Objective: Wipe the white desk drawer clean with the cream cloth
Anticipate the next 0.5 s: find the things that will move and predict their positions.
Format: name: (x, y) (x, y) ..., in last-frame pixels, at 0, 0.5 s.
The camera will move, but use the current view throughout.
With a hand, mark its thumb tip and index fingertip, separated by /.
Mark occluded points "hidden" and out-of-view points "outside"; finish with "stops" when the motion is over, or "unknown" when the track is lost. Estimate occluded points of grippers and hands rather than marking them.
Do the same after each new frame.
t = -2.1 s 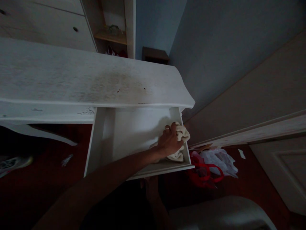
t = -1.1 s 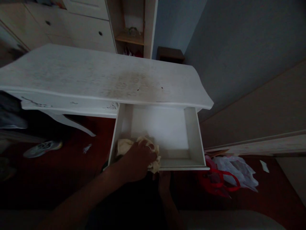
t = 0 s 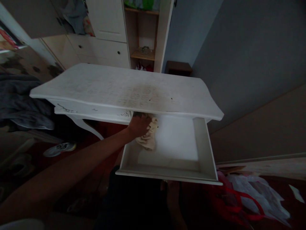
cream cloth: (149, 134) (149, 147)
left hand: (148, 128)/(150, 121) (146, 137)/(145, 131)

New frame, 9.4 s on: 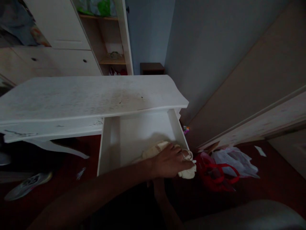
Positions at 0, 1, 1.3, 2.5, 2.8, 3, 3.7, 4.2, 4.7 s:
cream cloth: (173, 158) (166, 132) (170, 143) (144, 156) (137, 144) (127, 99) (124, 89) (124, 93) (124, 93)
white desk drawer: (142, 146) (142, 146) (143, 146) (147, 144) (147, 146) (149, 146) (147, 146) (146, 145) (145, 142)
left hand: (183, 166)/(192, 164) (175, 115)/(179, 110) (179, 136)/(188, 133) (142, 162)/(147, 146) (138, 137)/(141, 121) (125, 95)/(121, 78) (129, 95)/(124, 79) (110, 95)/(108, 94) (111, 95)/(108, 98)
right hand: (150, 168)/(147, 176) (150, 172)/(149, 181) (151, 172)/(148, 180) (153, 171)/(150, 186) (150, 169)/(148, 178) (148, 169)/(148, 165) (149, 167)/(149, 163) (150, 170)/(147, 175) (154, 171)/(146, 177)

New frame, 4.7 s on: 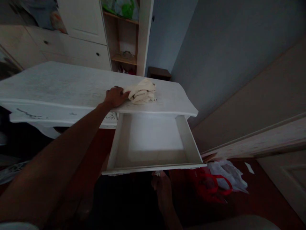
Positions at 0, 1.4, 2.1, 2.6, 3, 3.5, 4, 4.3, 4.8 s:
white desk drawer: (154, 142) (156, 127) (153, 120) stops
right hand: (162, 171)/(152, 176) (160, 137)/(153, 142) (156, 121)/(152, 125) (156, 117)/(153, 121) (155, 116)/(151, 120) (156, 115)/(150, 120) (168, 110)/(166, 114) (173, 91)/(172, 95) (173, 94)/(172, 95)

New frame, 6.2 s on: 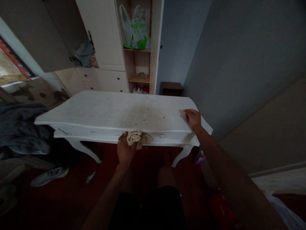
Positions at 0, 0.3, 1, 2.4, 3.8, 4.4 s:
cream cloth: (137, 139) (143, 137) (169, 149) hidden (155, 106) (157, 110)
left hand: (136, 139)/(131, 133) (149, 137)/(140, 132) (168, 144)/(166, 141) unknown

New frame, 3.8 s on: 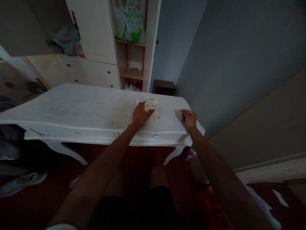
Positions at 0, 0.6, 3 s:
cream cloth: (150, 106) (154, 111) (169, 112)
left hand: (153, 108)/(149, 104) (156, 117)/(151, 104) unknown
right hand: (182, 111)/(180, 111) (181, 111)/(180, 112) (178, 109)/(180, 105)

